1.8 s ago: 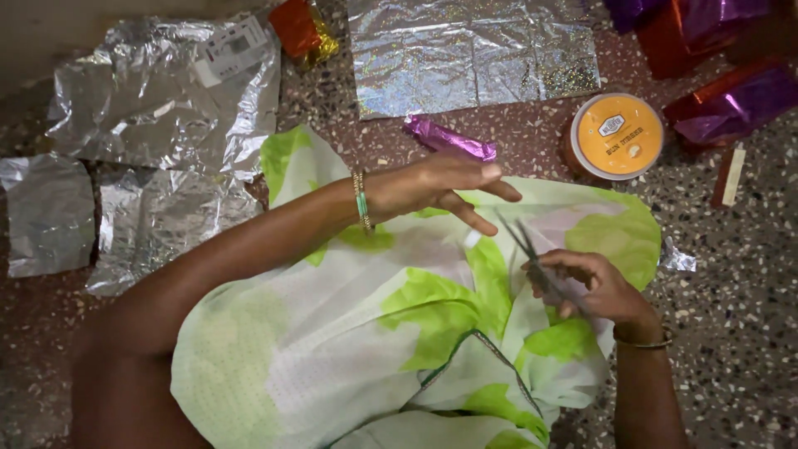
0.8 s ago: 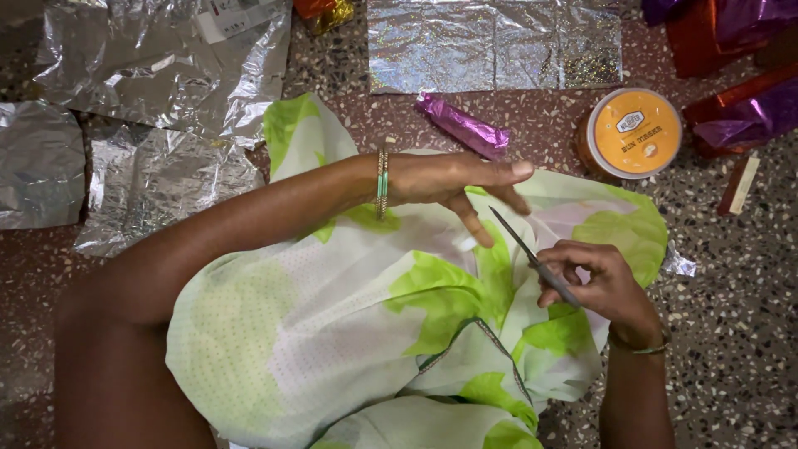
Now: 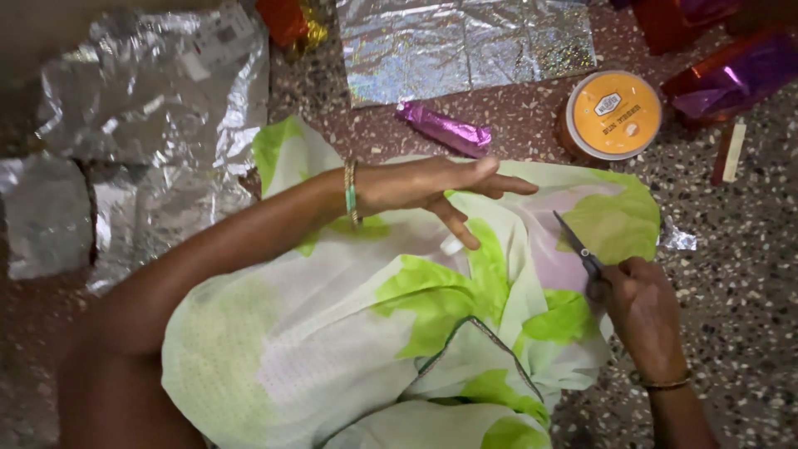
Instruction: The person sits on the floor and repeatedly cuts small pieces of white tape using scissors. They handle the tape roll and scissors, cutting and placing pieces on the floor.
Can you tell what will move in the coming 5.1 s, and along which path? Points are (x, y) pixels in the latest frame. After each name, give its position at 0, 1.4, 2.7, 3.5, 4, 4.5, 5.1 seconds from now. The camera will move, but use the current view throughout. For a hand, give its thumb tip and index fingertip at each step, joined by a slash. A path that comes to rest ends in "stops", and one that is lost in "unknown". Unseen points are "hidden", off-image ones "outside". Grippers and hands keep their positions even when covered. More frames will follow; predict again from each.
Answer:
small white tape roll: (453, 244) (458, 235) hidden hidden hidden (455, 166) (470, 172)
left hand: (488, 161)/(526, 190) (502, 198)/(529, 163) (486, 218)/(473, 173) (472, 209)/(472, 168) (471, 214)/(473, 168) (464, 113)/(481, 115) (468, 91)/(490, 86)
right hand: (599, 282)/(602, 273) (529, 192)/(522, 189) (598, 169)/(594, 154) (627, 83)/(639, 87) (622, 91)/(638, 89) (630, 98)/(643, 89) (508, 165)/(486, 150)

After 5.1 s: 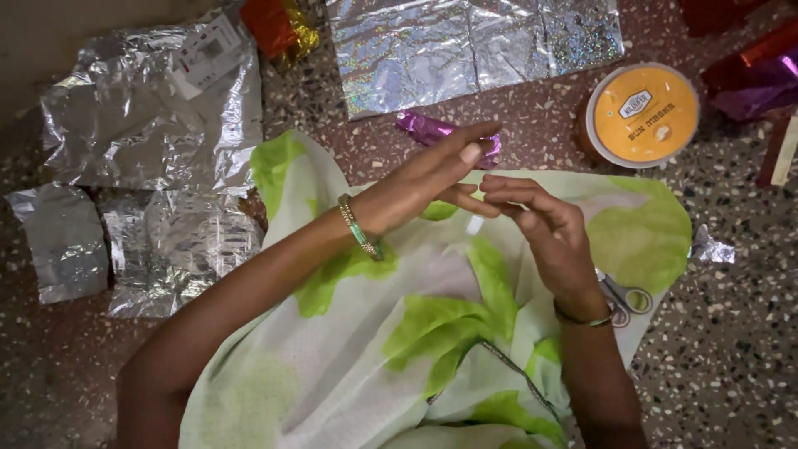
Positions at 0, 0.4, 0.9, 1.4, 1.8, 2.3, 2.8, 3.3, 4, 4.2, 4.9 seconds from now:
grey-handled scissors: (612, 292) (612, 292) (612, 292) (612, 292) (612, 292) (612, 292) (612, 292) (612, 292) (594, 282) (594, 278) (604, 272)
small white tape roll: (475, 224) (472, 228) (476, 235) (466, 219) (462, 225) (470, 216) (475, 210) (478, 200) (471, 203) (476, 216) (474, 220)
left hand: (470, 149)/(495, 124) (465, 148)/(491, 131) (459, 220)/(491, 165) (470, 211)/(484, 176) (474, 208)/(474, 190) (473, 186)/(477, 184) (475, 184)/(483, 180) (480, 185)/(488, 181) (463, 167)/(479, 156) (470, 171)/(489, 163) (454, 177)/(482, 164)
right hand: (516, 214)/(492, 195) (486, 225)/(487, 203) (503, 235)/(487, 213) (476, 221)/(474, 204) (491, 207)/(487, 190) (492, 239)/(511, 191) (459, 221)/(470, 189) (459, 207)/(461, 185) (593, 307)/(609, 286) (592, 306)/(606, 290) (609, 314)/(620, 286)

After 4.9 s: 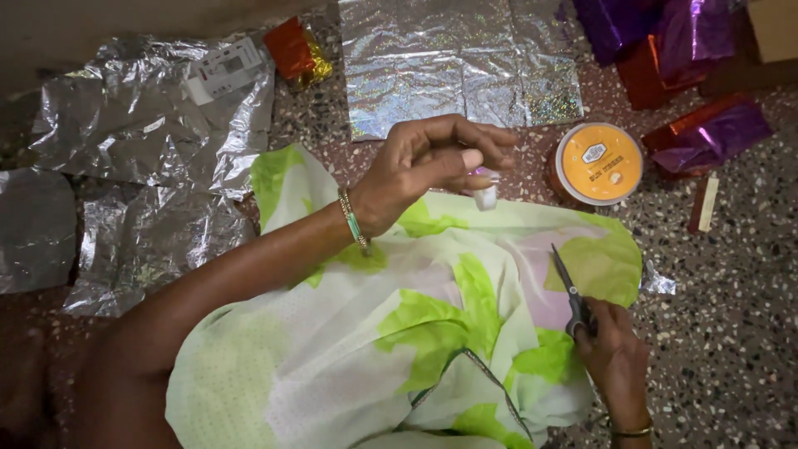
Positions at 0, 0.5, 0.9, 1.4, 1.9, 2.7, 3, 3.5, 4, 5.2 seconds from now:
grey-handled scissors: (574, 294) (587, 294) (547, 272) (538, 271) (541, 277) (532, 264) (569, 302) (561, 299) stops
small white tape roll: (485, 197) (471, 208) (465, 237) (460, 231) (458, 245) (457, 248) (460, 220) (477, 238) (456, 264) (458, 263)
left hand: (473, 158)/(493, 153) (466, 161)/(490, 160) (466, 179)/(491, 179) (471, 187)/(489, 199) (471, 191)/(484, 209) (468, 181)/(485, 208) (475, 173)/(485, 200) (495, 186)/(502, 207) (486, 190)/(493, 217) (484, 181)/(491, 203)
right hand: (580, 328)/(589, 302) (581, 344)/(570, 294) (570, 334)/(537, 287) (564, 337)/(527, 285) (573, 347)/(527, 288) (549, 309)/(528, 270) (582, 343)/(578, 300) (549, 289)/(558, 255) (506, 225)/(497, 210) (547, 228)/(546, 223)

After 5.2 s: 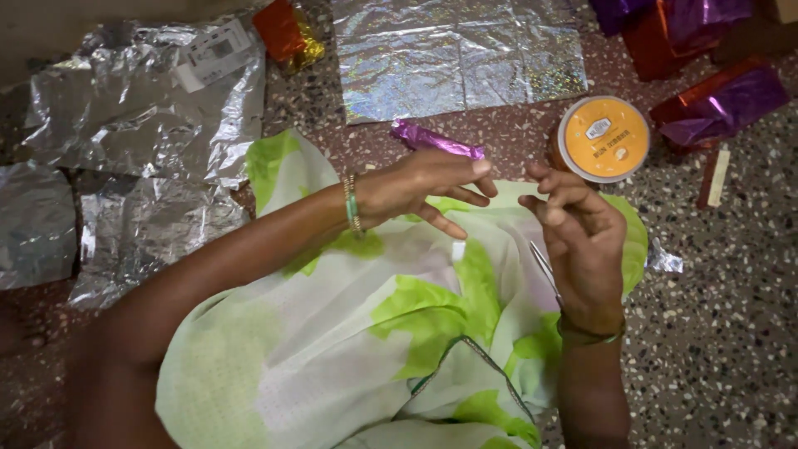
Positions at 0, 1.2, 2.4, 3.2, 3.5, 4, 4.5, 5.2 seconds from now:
small white tape roll: (458, 251) (482, 237) (480, 229) (480, 231) (483, 222) (477, 211) (477, 199) (473, 196)
left hand: (482, 166)/(491, 189) (494, 169)/(504, 187) (502, 170)/(513, 188) (502, 172)/(512, 190) (498, 154)/(510, 174) (486, 191)/(501, 166) (476, 196)/(490, 166) (470, 171)/(472, 162)
right hand: (549, 213)/(547, 207) (667, 158)/(668, 161) (633, 164)/(638, 168) (630, 165)/(649, 165) (657, 165)/(657, 168) (659, 175)/(668, 171) (471, 233)/(485, 177) (471, 209)/(468, 182)

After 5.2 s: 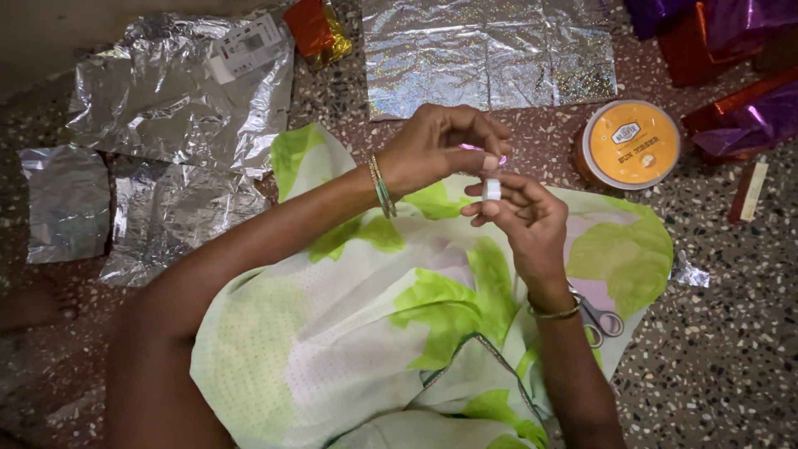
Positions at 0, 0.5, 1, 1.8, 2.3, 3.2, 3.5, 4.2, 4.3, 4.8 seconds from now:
grey-handled scissors: (586, 307) (586, 307) (586, 307) (586, 307) (575, 296) (597, 293) (567, 282) (553, 278) stops
small white tape roll: (491, 190) (489, 189) (489, 181) (492, 186) (505, 198) (469, 244) (460, 253) stops
left hand: (490, 164)/(492, 155) (492, 159)/(490, 152) (487, 151)/(487, 144) (492, 138)/(495, 132) (509, 149)/(516, 146) (512, 152)/(509, 205) (507, 153)/(504, 211) (508, 155)/(499, 218) (508, 155)/(500, 217) (505, 161)/(507, 218)
right hand: (488, 203)/(487, 176) (488, 196)/(483, 179) (489, 188)/(482, 171) (503, 205)/(492, 194) (603, 304)/(614, 289) (605, 350)/(578, 317) (580, 340)/(550, 312) (547, 333)/(541, 306) (546, 330)/(543, 305) (548, 325)/(547, 301)

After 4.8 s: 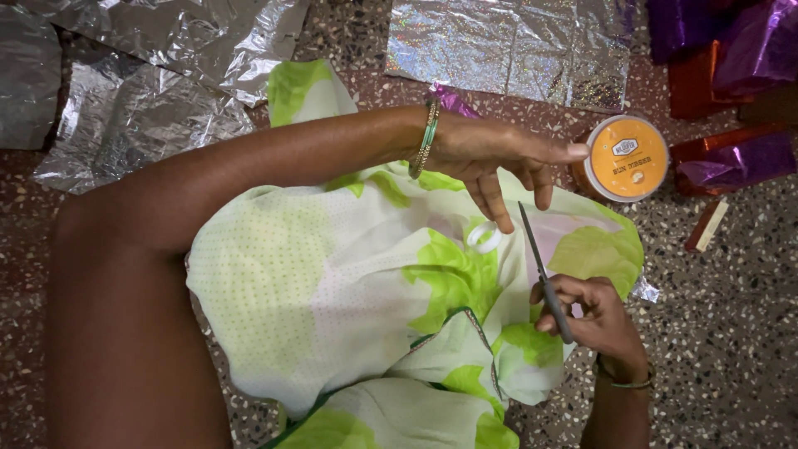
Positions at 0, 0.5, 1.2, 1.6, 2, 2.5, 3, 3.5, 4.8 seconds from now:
grey-handled scissors: (545, 279) (539, 315) (529, 313) stops
small white tape roll: (484, 237) (497, 236) (520, 242) (517, 238) (521, 238) (503, 224) (526, 234) (543, 220) (558, 209)
left hand: (580, 148)/(536, 212) (597, 152)/(567, 200) (591, 176)/(586, 199) (587, 178)/(582, 201) (589, 179)/(581, 202) (583, 160)/(565, 164) (580, 174)/(568, 180) (576, 176)/(560, 183) (581, 198)/(571, 177)
right hand: (535, 325)/(537, 302) (556, 341)/(563, 317) (583, 219)/(576, 202) (584, 218)/(580, 211) (580, 225)/(581, 202) (585, 217)/(583, 214) (669, 197)/(681, 185) (667, 159)/(673, 161) (656, 154)/(661, 154)

